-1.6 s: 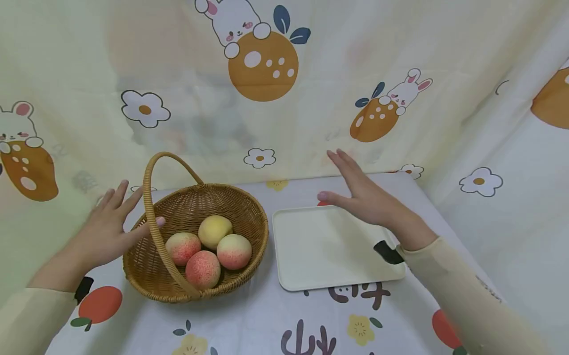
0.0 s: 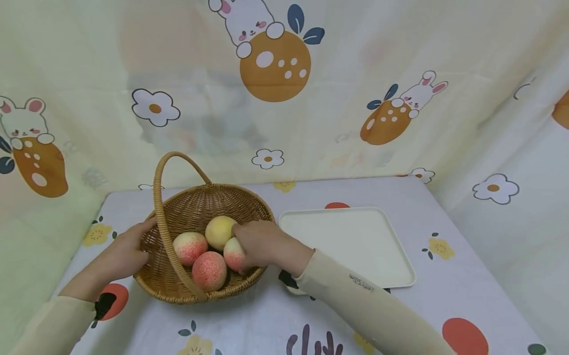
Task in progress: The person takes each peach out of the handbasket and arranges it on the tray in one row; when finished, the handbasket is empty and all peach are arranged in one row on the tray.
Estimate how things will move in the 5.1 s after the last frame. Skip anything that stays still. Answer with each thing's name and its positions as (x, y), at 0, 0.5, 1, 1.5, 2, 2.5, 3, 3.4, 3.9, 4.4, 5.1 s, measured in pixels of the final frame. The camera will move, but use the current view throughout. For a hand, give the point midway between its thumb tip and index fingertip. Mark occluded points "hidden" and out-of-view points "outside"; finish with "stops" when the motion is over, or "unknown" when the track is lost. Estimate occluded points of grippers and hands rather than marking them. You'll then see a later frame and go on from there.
pink and cream peach: (236, 253) (236, 251) (248, 211) (297, 205) (300, 240) stops
right hand: (250, 253) (247, 249) (258, 201) (307, 193) (306, 224) (304, 233) (308, 222) (265, 206) (225, 259) (224, 270) (228, 264)

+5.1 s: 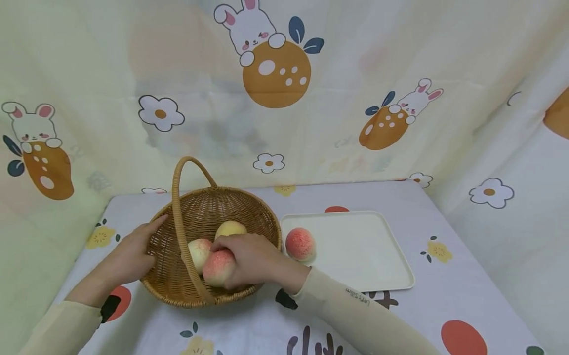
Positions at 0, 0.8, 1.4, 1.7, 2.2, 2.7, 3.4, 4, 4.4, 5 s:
pink and cream peach: (220, 268) (284, 214) (335, 231) (334, 242) (335, 245) (328, 242) stops
yellow peach: (230, 232) (230, 232) (230, 232) (230, 232) (230, 232) (230, 232) (230, 232) (230, 232) (228, 239) (229, 246)
right hand: (230, 265) (293, 209) (340, 226) (337, 237) (340, 241) (330, 232) (260, 198) (234, 212) (237, 232) (239, 246)

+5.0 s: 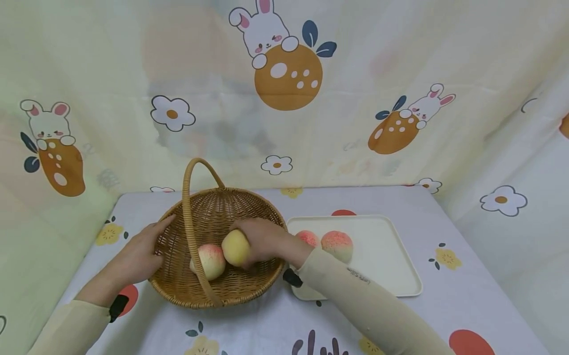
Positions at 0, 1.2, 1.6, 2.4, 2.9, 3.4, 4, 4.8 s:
yellow peach: (237, 248) (345, 210) (371, 236) (368, 248) stops
right hand: (246, 247) (346, 209) (371, 230) (372, 243) (367, 240) (304, 195) (221, 209) (213, 248)

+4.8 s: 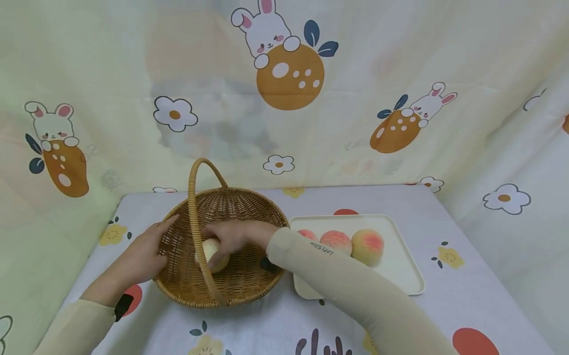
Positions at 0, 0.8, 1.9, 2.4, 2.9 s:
pink and cream peach: (212, 255) (207, 256) (358, 206) (397, 227) (398, 244)
right hand: (216, 248) (219, 257) (357, 204) (395, 220) (395, 239)

